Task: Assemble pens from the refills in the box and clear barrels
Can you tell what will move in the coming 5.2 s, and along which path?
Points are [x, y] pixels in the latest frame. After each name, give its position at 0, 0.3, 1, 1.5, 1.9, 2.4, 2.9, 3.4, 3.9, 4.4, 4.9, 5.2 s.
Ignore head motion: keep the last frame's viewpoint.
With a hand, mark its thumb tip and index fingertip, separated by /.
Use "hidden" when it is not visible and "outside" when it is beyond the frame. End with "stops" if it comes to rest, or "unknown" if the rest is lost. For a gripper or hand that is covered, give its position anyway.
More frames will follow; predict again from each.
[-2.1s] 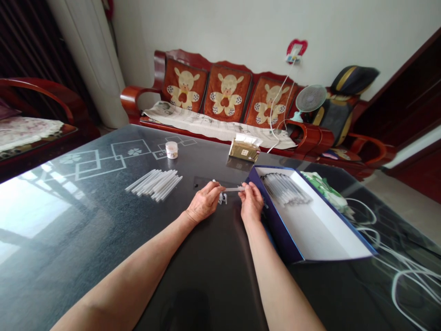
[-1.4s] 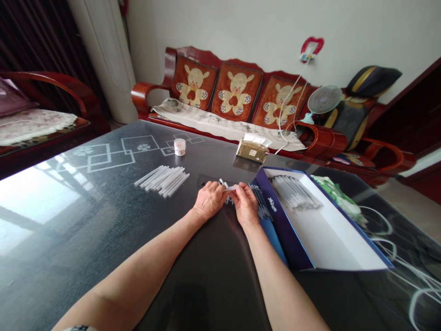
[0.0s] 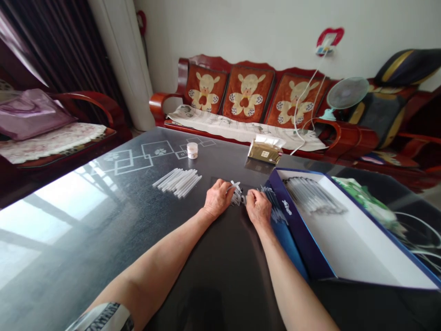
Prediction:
translucent pen barrel: hidden hidden hidden hidden hidden hidden hidden [259, 183] [242, 186] [239, 185] [249, 186] [245, 190]
left hand: [233, 188]/[231, 188] [231, 188]/[230, 187] [181, 172]/[180, 175] [220, 184]/[217, 177] [237, 191]/[232, 180] [238, 190]/[233, 180] stops
right hand: [250, 193]/[247, 192] [247, 193]/[245, 193] [247, 193]/[245, 194] [248, 192]/[246, 194] [250, 193]/[246, 194] [290, 176]/[285, 174] unknown

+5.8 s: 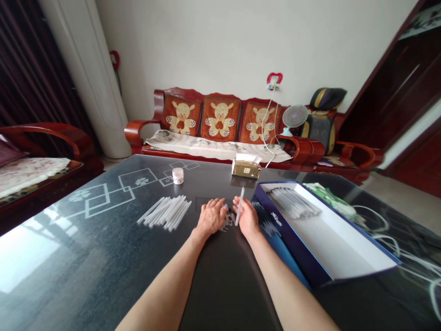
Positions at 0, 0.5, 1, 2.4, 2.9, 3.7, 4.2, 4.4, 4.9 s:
translucent pen barrel: [240, 206] [237, 202] [226, 200] [217, 208] [216, 209] [216, 209] [216, 209] [216, 208] [213, 208]
left hand: [225, 207]/[225, 200] [236, 211]/[235, 200] [220, 205]/[224, 198] [233, 209]/[229, 208] [232, 208]/[227, 209] [233, 209]/[227, 210] [232, 209]/[227, 209] [232, 208]/[226, 209] [229, 206]/[223, 209]
right hand: [241, 198]/[240, 198] [238, 198]/[240, 198] [242, 195]/[239, 197] [239, 207]/[238, 206] [238, 205]/[236, 206] [239, 204]/[236, 207] [238, 204]/[236, 208] [237, 205]/[235, 204] [240, 205]/[239, 203]

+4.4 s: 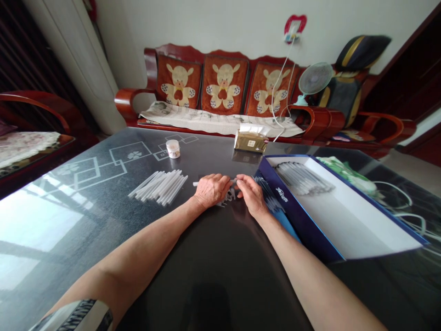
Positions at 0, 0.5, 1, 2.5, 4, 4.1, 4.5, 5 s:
translucent pen barrel: [214, 182] [211, 183] [210, 183] [210, 170] [224, 199] [225, 198] [225, 198] [203, 204]
thin pen refill: hidden [235, 179] [234, 180] [255, 186] hidden hidden hidden hidden
left hand: [232, 183]/[226, 184] [229, 180]/[223, 184] [228, 180]/[225, 180] [226, 178]/[234, 174] [227, 205]/[225, 205] [229, 205]/[226, 205] [232, 193]/[231, 202] [208, 203]/[210, 204]
right hand: [238, 179]/[236, 178] [242, 179]/[240, 178] [236, 185]/[234, 181] [257, 191]/[255, 190] [239, 187]/[240, 192] [239, 188]/[240, 192] [239, 176]/[239, 181] unknown

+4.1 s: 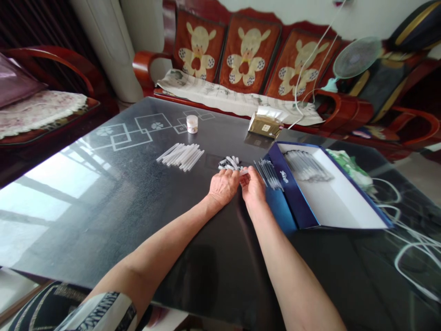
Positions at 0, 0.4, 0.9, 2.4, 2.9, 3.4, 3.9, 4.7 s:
translucent pen barrel: [236, 172] [237, 172] [218, 174] hidden hidden hidden hidden hidden
pile of translucent pen barrels: [181, 155] [181, 155] [181, 155] [181, 155] [187, 156] [192, 156] [194, 159] [203, 161]
left hand: [239, 178]/[235, 178] [243, 168]/[240, 176] [222, 173]/[223, 175] unknown
right hand: [249, 165]/[250, 169] [252, 155]/[251, 159] unknown

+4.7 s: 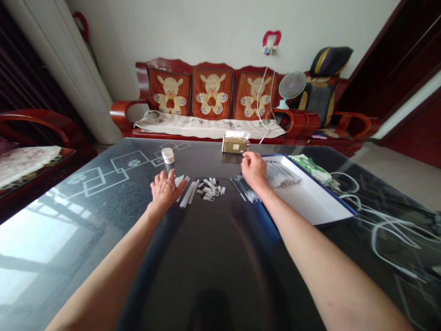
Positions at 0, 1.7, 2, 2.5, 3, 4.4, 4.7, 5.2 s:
translucent pen barrel: hidden [251, 161] [213, 182] [213, 190] [198, 198] stops
left hand: [188, 182]/[177, 172] [202, 188]/[205, 184] [210, 188]/[212, 189] [208, 192]/[213, 188] [214, 199]/[214, 193] stops
right hand: [246, 162]/[242, 158] [251, 170]/[251, 169] [218, 197]/[217, 192] [227, 192]/[223, 189] [220, 193]/[220, 192] [219, 193]/[219, 191] stops

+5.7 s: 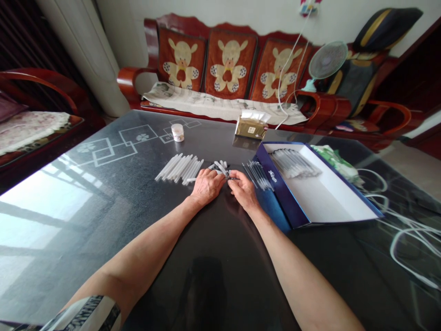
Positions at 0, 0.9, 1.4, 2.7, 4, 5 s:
translucent pen barrel: [207, 178] [206, 179] [207, 178] [199, 178] [237, 169] [222, 175]
left hand: [226, 180]/[223, 179] [226, 180]/[223, 179] [226, 180]/[226, 177] [221, 177]/[224, 171] [222, 183]/[234, 179] [224, 178]/[221, 177]
right hand: [230, 179]/[230, 174] [235, 176]/[234, 175] [234, 180]/[231, 177] [250, 175]/[248, 175] [250, 163]/[245, 165] [231, 167]/[233, 170]

